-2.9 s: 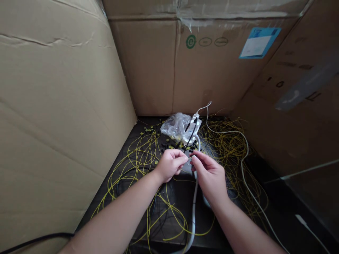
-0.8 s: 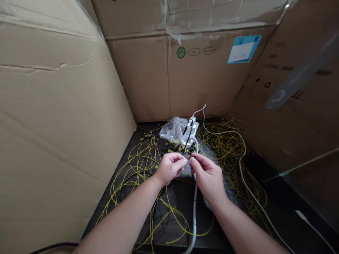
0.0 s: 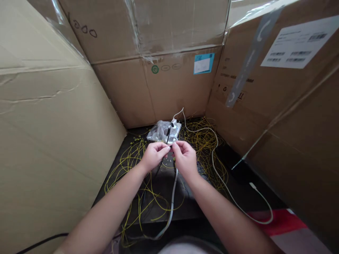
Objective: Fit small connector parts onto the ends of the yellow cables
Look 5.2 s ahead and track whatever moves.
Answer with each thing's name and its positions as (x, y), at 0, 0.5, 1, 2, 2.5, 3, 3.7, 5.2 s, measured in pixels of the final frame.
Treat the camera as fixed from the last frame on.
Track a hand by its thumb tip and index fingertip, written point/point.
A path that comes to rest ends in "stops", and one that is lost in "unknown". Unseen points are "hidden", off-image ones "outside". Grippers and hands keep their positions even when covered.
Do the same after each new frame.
yellow cable: (151, 185) (147, 191) (164, 145) (162, 115) (174, 119) (178, 124) (180, 130) (134, 159)
left hand: (171, 149)/(170, 153) (173, 142)/(178, 139) (165, 145)/(167, 147) (128, 143)/(129, 141) (128, 162)/(130, 161) (126, 173)/(127, 171) (120, 183)/(121, 180) (133, 159)/(132, 147)
right hand: (174, 145)/(173, 144) (172, 137)/(169, 136) (174, 130)/(176, 130) unknown

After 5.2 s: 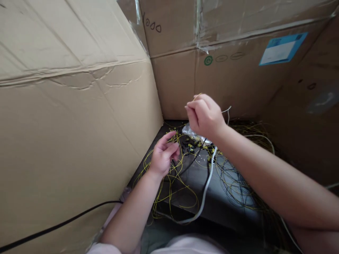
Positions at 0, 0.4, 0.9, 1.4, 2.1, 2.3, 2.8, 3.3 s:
yellow cable: (179, 145) (179, 164) (196, 145) (198, 146) (204, 143) (199, 145) stops
left hand: (178, 144)/(177, 134) (188, 133)/(192, 133) (194, 142)/(199, 144) (195, 147)/(197, 144) (193, 144)/(196, 144) (194, 144)/(197, 144) (197, 147)/(202, 146) (197, 147)/(200, 145)
right hand: (190, 109)/(189, 111) (189, 138)/(188, 137) (198, 148)/(199, 148) (202, 147)/(202, 147) (217, 143)/(216, 143) (204, 145)/(203, 148) (199, 148)/(196, 148) (200, 146)/(197, 150)

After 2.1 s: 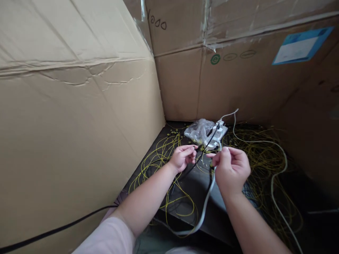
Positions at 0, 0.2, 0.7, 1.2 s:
yellow cable: (207, 148) (202, 150) stops
left hand: (195, 149)/(198, 148) (196, 148)/(199, 148) (199, 152)/(205, 151) (199, 152)/(202, 150)
right hand: (222, 150)/(221, 149) (207, 151)/(206, 153) (201, 153)/(198, 153) (203, 151)/(199, 155)

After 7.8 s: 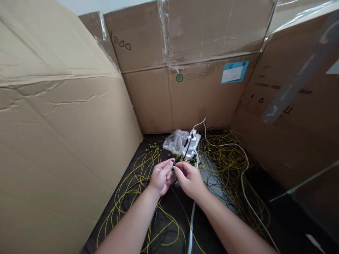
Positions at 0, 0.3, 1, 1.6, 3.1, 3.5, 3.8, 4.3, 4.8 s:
yellow cable: (179, 201) (181, 197) (183, 199) (187, 201) (185, 202) stops
left hand: (171, 162)/(174, 160) (164, 157)/(166, 155) (162, 157)/(164, 155) (165, 158)/(167, 155) (167, 159)/(169, 156) stops
right hand: (176, 168)/(173, 168) (173, 175)/(173, 182) (189, 164)/(186, 164) (199, 166)/(198, 166) (200, 184)/(196, 183) (199, 183)/(195, 184) (198, 183)/(196, 186) (200, 187)/(197, 185) (195, 184)/(192, 181)

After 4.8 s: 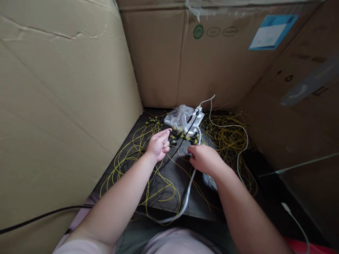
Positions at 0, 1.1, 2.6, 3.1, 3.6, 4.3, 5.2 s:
yellow cable: (183, 170) (182, 167) (182, 168) (181, 169) (183, 168) (181, 167) (175, 89)
left hand: (170, 132)/(172, 130) (179, 139)/(182, 137) (179, 142)/(183, 139) (180, 143)/(184, 141) (180, 144)/(186, 140) (182, 143)/(184, 137) (108, 130)/(104, 94)
right hand: (194, 157)/(191, 155) (183, 141)/(183, 140) (185, 144)/(180, 142) (186, 143)/(182, 144) (185, 143)/(182, 142) (183, 141)/(182, 138) (223, 74)/(231, 66)

